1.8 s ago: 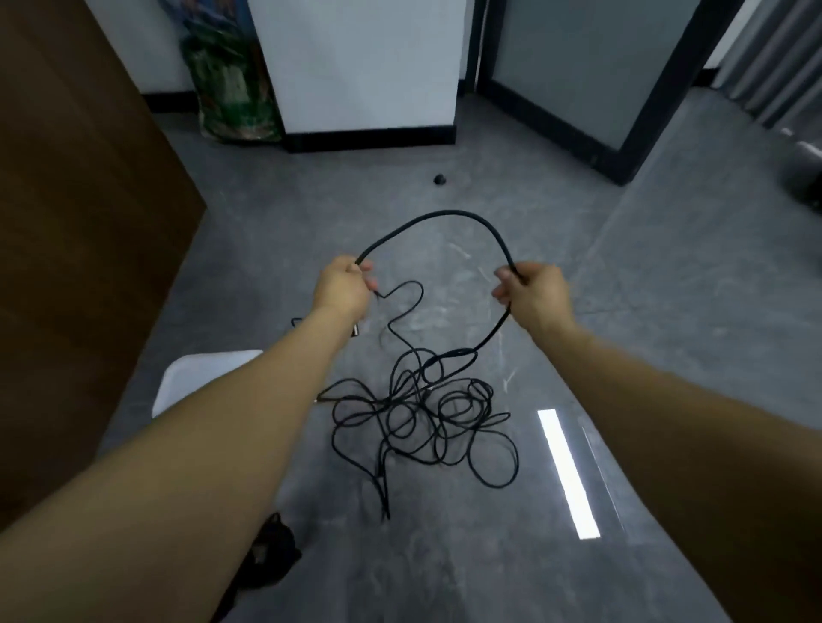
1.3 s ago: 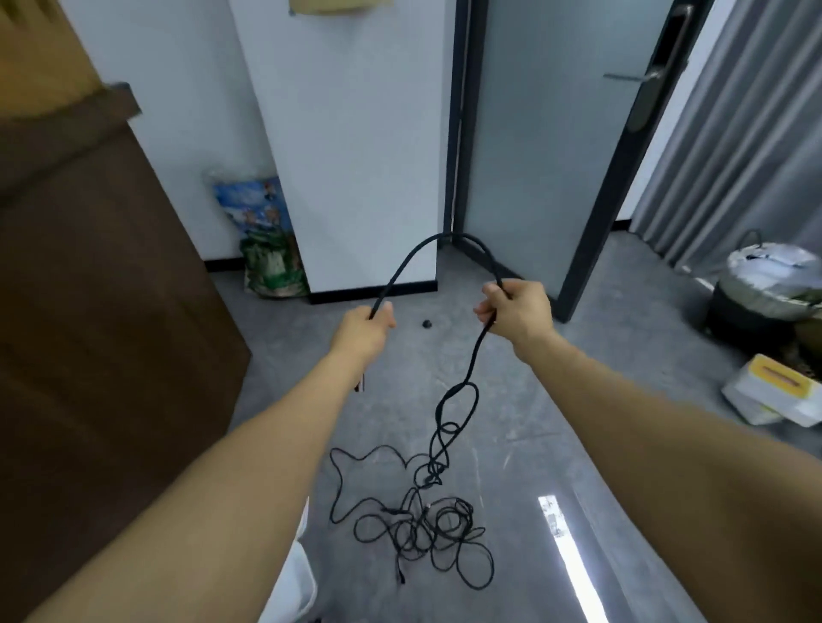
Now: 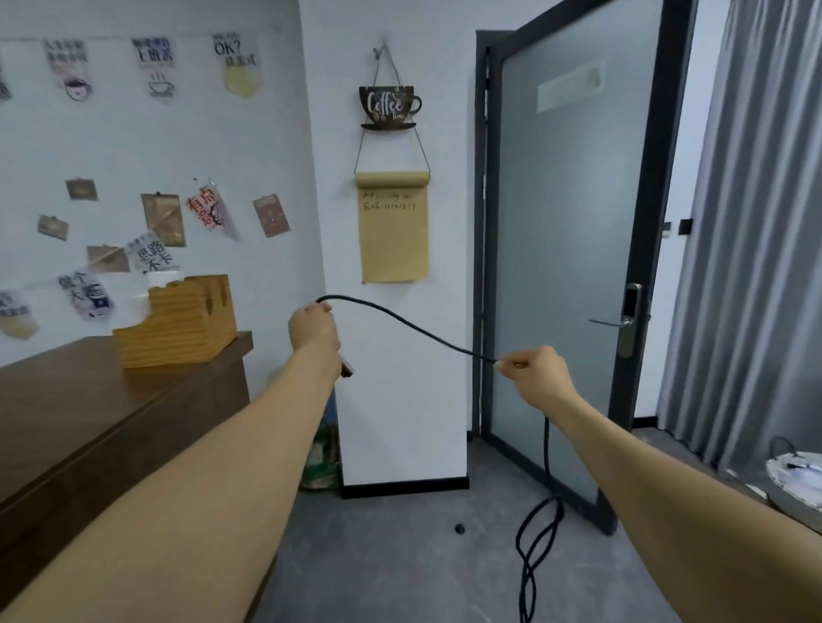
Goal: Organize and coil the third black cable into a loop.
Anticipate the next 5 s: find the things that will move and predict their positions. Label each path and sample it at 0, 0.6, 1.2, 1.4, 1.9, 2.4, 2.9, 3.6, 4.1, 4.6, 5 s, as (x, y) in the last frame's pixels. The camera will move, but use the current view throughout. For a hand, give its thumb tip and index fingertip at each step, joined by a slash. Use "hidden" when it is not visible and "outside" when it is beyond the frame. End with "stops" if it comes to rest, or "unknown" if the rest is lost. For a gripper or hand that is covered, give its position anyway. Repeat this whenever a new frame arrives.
long black cable: (495, 361) (496, 395) (492, 403) (491, 402) (482, 358) (507, 411) (524, 390) (483, 405) (488, 411) (455, 402) (494, 391)
left hand: (321, 312)/(332, 310) (421, 332)/(440, 351) (429, 313)/(436, 336) (427, 317)/(426, 336) (322, 297)/(331, 308) (347, 285)/(360, 305) (423, 306)/(432, 336) (395, 306)/(392, 332) (476, 311)/(448, 367) (433, 303)/(437, 349) (395, 324)/(403, 341)
right hand: (500, 364)/(503, 383) (441, 310)/(441, 336) (476, 297)/(471, 324) (473, 301)/(467, 330) (492, 362)/(488, 375) (430, 357)/(422, 368) (443, 299)/(445, 322) (468, 371)/(469, 378) (464, 307)/(450, 313) (455, 339)/(457, 365) (534, 316)/(532, 340)

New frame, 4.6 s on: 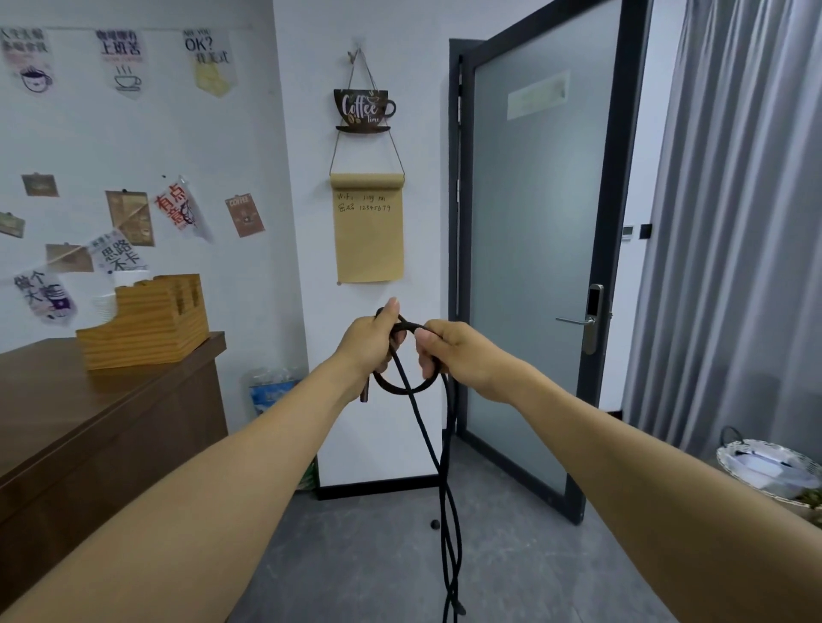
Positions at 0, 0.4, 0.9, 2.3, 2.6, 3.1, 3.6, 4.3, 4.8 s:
long black cable: (417, 389) (455, 379) (497, 377) (416, 397) (414, 387) (391, 338) (334, 330) (404, 367) (416, 392)
left hand: (398, 298)/(401, 341) (363, 319)/(372, 335) (374, 339)/(346, 351) (377, 335)/(377, 356) (376, 321)/(377, 344) (342, 304)/(349, 322) (285, 301)/(298, 318) (388, 325)/(389, 349) (401, 334)/(391, 358)
right hand: (418, 331)/(420, 354) (491, 310)/(488, 331) (520, 318)/(513, 332) (496, 366)/(486, 372) (499, 378)/(492, 387) (428, 374)/(425, 395) (426, 382)/(424, 392) (387, 335)/(400, 338) (394, 340)/(399, 366)

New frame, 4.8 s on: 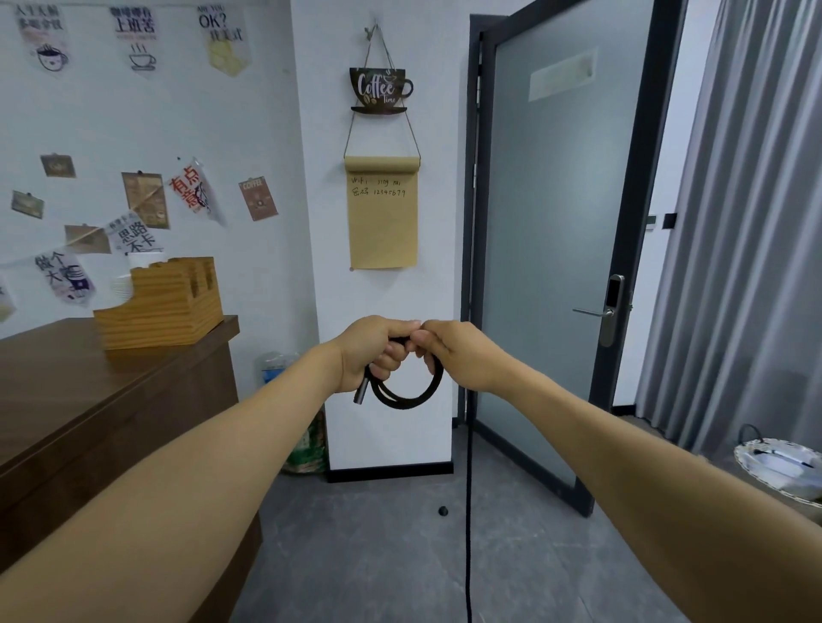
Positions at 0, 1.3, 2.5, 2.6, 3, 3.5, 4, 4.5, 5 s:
long black cable: (434, 383) (384, 334) (431, 348) (427, 348) (414, 356) (422, 349) (422, 358) (332, 331) (399, 342)
left hand: (419, 321)/(409, 346) (350, 288)/(349, 311) (393, 289)/(400, 324) (395, 288)/(399, 324) (400, 310)/(369, 333) (394, 294)/(394, 331) (404, 307)/(373, 336) (297, 284)/(290, 307) (388, 297)/(400, 333)
right hand: (412, 328)/(416, 355) (436, 335)/(440, 353) (406, 291)/(404, 303) (406, 290)/(412, 302) (408, 316)/(427, 332) (428, 293)/(435, 304) (443, 319)/(452, 338) (472, 353)/(471, 363) (409, 342)/(416, 351)

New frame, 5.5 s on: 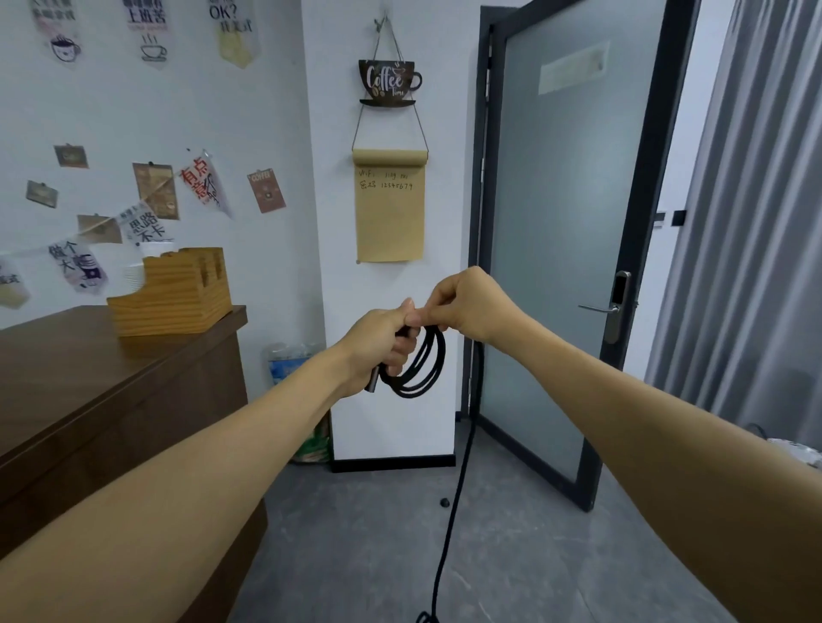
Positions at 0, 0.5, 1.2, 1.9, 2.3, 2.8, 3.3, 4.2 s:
long black cable: (429, 360) (380, 348) (370, 331) (446, 359) (421, 365) (330, 325) (376, 335) (442, 347)
left hand: (415, 296)/(415, 336) (363, 306)/(347, 316) (362, 278)/(358, 293) (426, 301)/(427, 329) (404, 320)/(372, 335) (304, 272)/(295, 296) (367, 277)/(365, 298) (413, 285)/(411, 313)
right hand: (401, 316)/(428, 323) (450, 337)/(459, 352) (414, 344)/(410, 347) (420, 309)/(428, 318) (448, 323)/(466, 341) (471, 324)/(467, 328) (417, 338)/(411, 345) (402, 309)/(440, 298)

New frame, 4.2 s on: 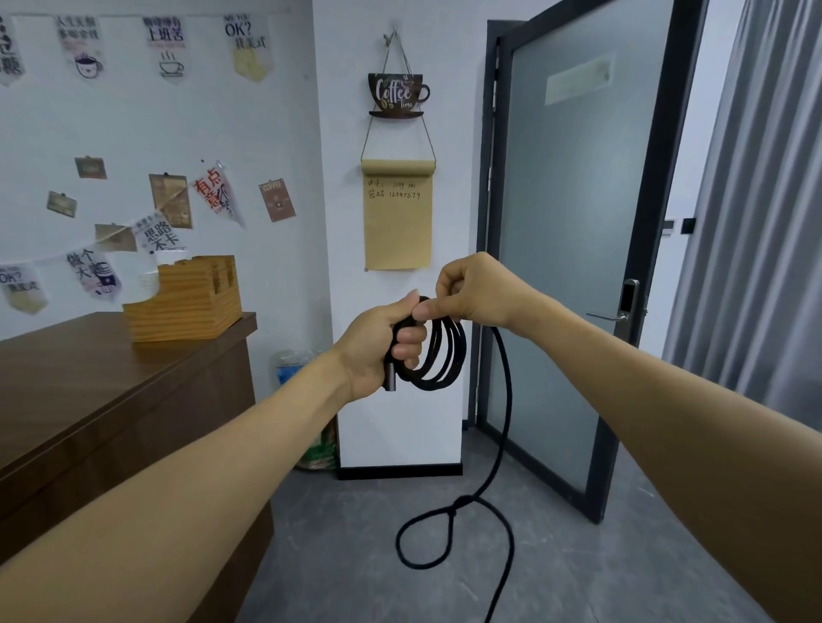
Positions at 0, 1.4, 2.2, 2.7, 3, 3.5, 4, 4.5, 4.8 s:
long black cable: (450, 353) (425, 384) (353, 329) (414, 365) (432, 376) (384, 356) (338, 353) (368, 349) (419, 351)
left hand: (421, 292)/(420, 320) (409, 306)/(377, 340) (340, 276)/(328, 309) (399, 295)/(407, 334) (419, 308)/(407, 344) (387, 314)/(370, 333) (337, 311)/(315, 327) (361, 305)/(355, 331) (405, 300)/(408, 330)
right hand: (410, 316)/(447, 305) (422, 353)/(437, 353) (440, 352)/(434, 365) (389, 331)/(399, 334) (406, 340)/(430, 342) (455, 355)/(474, 390) (521, 326)/(524, 353) (437, 344)/(447, 353) (425, 304)/(432, 318)

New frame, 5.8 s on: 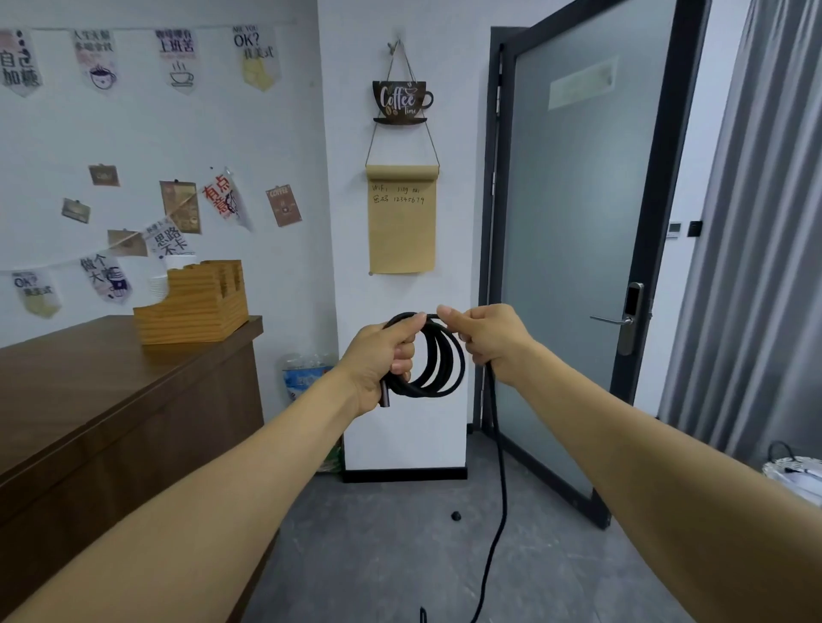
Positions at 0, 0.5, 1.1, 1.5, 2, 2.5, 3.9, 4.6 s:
long black cable: (439, 360) (338, 343) (375, 347) (423, 358) (413, 371) (329, 343) (379, 360) (359, 349)
left hand: (424, 314)/(401, 338) (314, 308)/(309, 322) (376, 301)/(369, 334) (399, 296)/(401, 340) (405, 328)/(395, 348) (311, 303)/(306, 326) (385, 325)/(376, 335) (352, 311)/(341, 324)
right hand: (436, 307)/(452, 332) (489, 352)/(493, 361) (389, 341)/(390, 342) (404, 316)/(405, 323) (425, 329)/(434, 340) (491, 354)/(490, 359) (465, 339)/(476, 352) (520, 370)/(518, 383)

